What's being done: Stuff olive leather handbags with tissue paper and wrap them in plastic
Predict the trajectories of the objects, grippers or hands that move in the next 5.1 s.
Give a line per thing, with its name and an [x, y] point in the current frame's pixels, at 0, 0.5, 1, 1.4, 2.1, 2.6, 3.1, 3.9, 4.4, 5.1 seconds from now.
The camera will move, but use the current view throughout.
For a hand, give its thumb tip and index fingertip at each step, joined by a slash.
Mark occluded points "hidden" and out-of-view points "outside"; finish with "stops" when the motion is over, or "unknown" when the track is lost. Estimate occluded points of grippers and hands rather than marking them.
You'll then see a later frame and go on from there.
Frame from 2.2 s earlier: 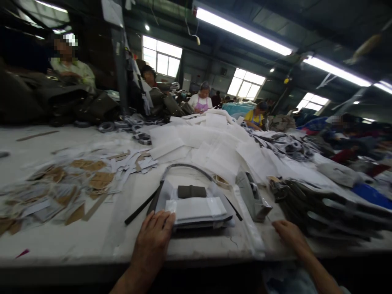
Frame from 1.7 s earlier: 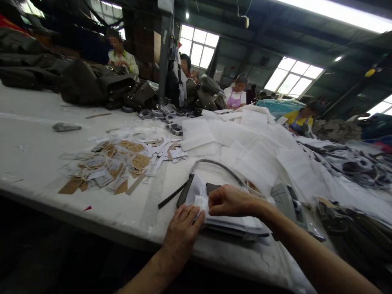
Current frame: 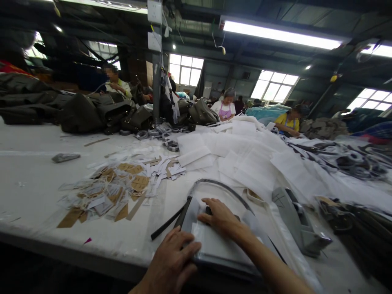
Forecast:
hang tag with string: hidden hidden hidden hidden [120, 180] [164, 199] [197, 200] [212, 198] [230, 238] [248, 250]
left hand: [190, 258]/[202, 246] [162, 218]/[168, 211] unknown
right hand: [199, 218]/[201, 203] [196, 236]/[194, 215] [197, 237]/[195, 216] [197, 235]/[195, 215] [202, 227]/[200, 211] [164, 198]/[168, 188] [193, 194]/[188, 194] [228, 195]/[205, 209] [250, 211]/[221, 215] [254, 221]/[249, 215]

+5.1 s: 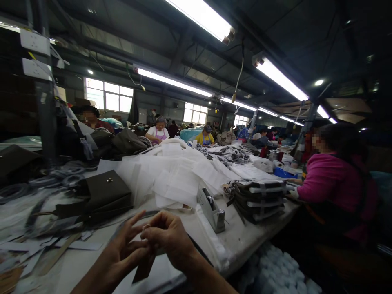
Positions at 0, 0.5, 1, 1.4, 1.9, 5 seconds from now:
olive handbag with white wrapping: [162, 278] [162, 278] [162, 278] [158, 281] [152, 267] [140, 272]
hang tag with string: [144, 266] [142, 252] [122, 261] [142, 241] hidden [89, 242]
left hand: [146, 240]/[145, 212] [139, 251]/[139, 266] [130, 265]/[138, 269] [101, 247]/[104, 255] [111, 244]/[115, 243] unknown
right hand: [141, 234]/[149, 231] [143, 237]/[143, 245] [141, 214]/[140, 225] [130, 231]/[129, 237] [119, 253]/[118, 251] [101, 244]/[101, 242]

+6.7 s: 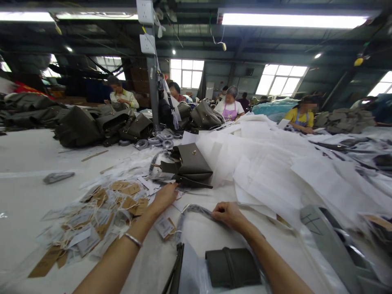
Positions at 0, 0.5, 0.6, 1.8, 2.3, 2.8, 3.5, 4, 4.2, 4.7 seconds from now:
olive handbag with gold clasp: [191, 164] [186, 157] [178, 148] [149, 159] stops
coiled strap in plastic: hidden hidden hidden hidden hidden [198, 178] [196, 229] [197, 226] [198, 220] [197, 225]
left hand: [177, 190]/[178, 187] [168, 148]/[169, 149] [160, 142]/[161, 143] [189, 155]/[188, 151] [187, 153]/[184, 150] [193, 188]/[194, 181] [187, 208]/[189, 206] [186, 211]/[192, 202] [184, 211]/[193, 205] [194, 216]/[192, 213]

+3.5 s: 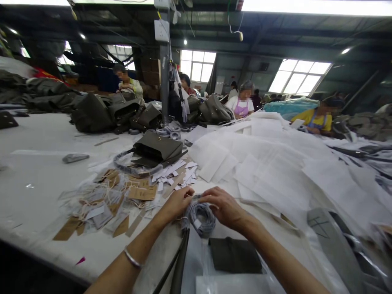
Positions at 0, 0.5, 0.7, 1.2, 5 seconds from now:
coiled strap in plastic: [201, 218] [202, 215] [203, 210] [201, 214] [211, 213]
left hand: [193, 197]/[195, 196] [192, 201]/[197, 193] [190, 200]/[199, 196] [199, 206]/[198, 203] [171, 171]/[164, 160]
right hand: [210, 207]/[200, 204] [207, 210]/[206, 206] [209, 204]/[207, 192] [203, 205]/[200, 201] [213, 183]/[211, 180]

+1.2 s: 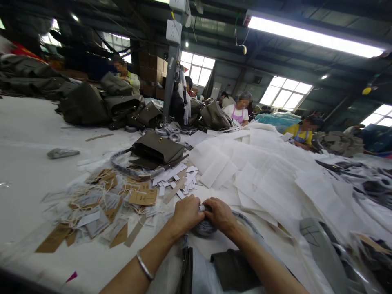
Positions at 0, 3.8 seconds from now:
coiled strap in plastic: [204, 222] [218, 222]
left hand: [203, 213]/[201, 210] [176, 176]/[169, 164]
right hand: [205, 212]/[202, 209] [220, 191]/[217, 188]

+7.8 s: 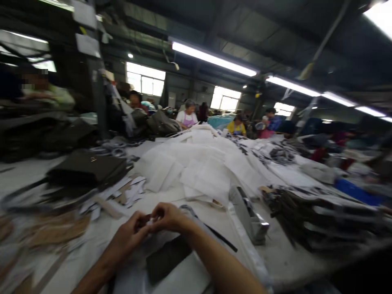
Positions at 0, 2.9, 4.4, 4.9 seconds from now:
small paper strip: [151, 220] [138, 234] hidden hidden
right hand: [146, 236]/[150, 221] [141, 240]/[137, 240] [249, 211]/[246, 208] unknown

